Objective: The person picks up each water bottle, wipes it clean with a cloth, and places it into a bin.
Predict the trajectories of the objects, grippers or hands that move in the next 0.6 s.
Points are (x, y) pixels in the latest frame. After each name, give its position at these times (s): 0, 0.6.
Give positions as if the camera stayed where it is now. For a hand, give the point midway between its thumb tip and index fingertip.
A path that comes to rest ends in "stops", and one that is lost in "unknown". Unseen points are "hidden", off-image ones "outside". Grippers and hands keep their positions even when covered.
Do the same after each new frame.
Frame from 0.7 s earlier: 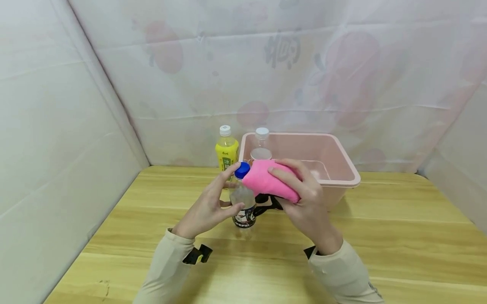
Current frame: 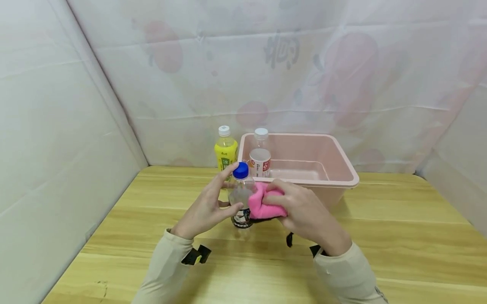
pink cloth with black trim: (265, 203) (257, 239)
right hand: (279, 208) (273, 235)

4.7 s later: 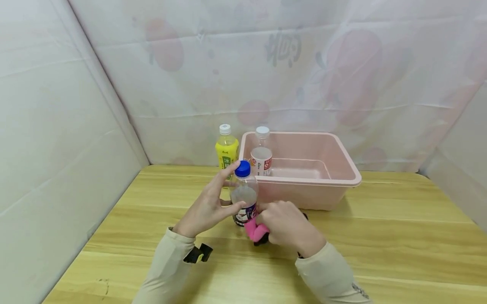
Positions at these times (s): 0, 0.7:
left hand: (249, 185) (238, 179)

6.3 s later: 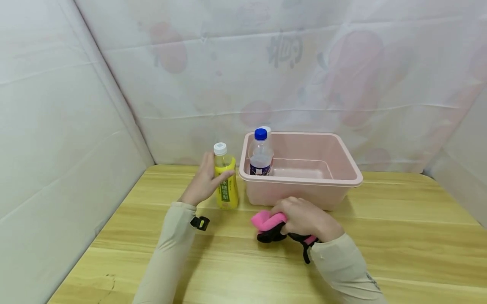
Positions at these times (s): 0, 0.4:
yellow drink bottle with white cap: (225, 179) (229, 190)
left hand: (233, 160) (237, 172)

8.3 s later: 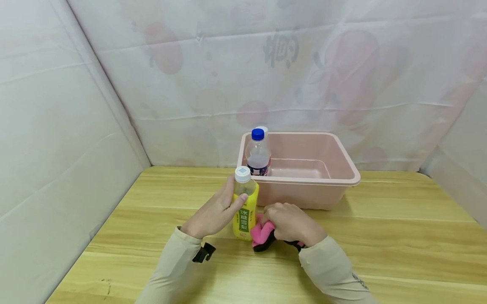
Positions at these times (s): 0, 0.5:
pink cloth with black trim: (264, 235) (265, 211)
right hand: (279, 232) (274, 203)

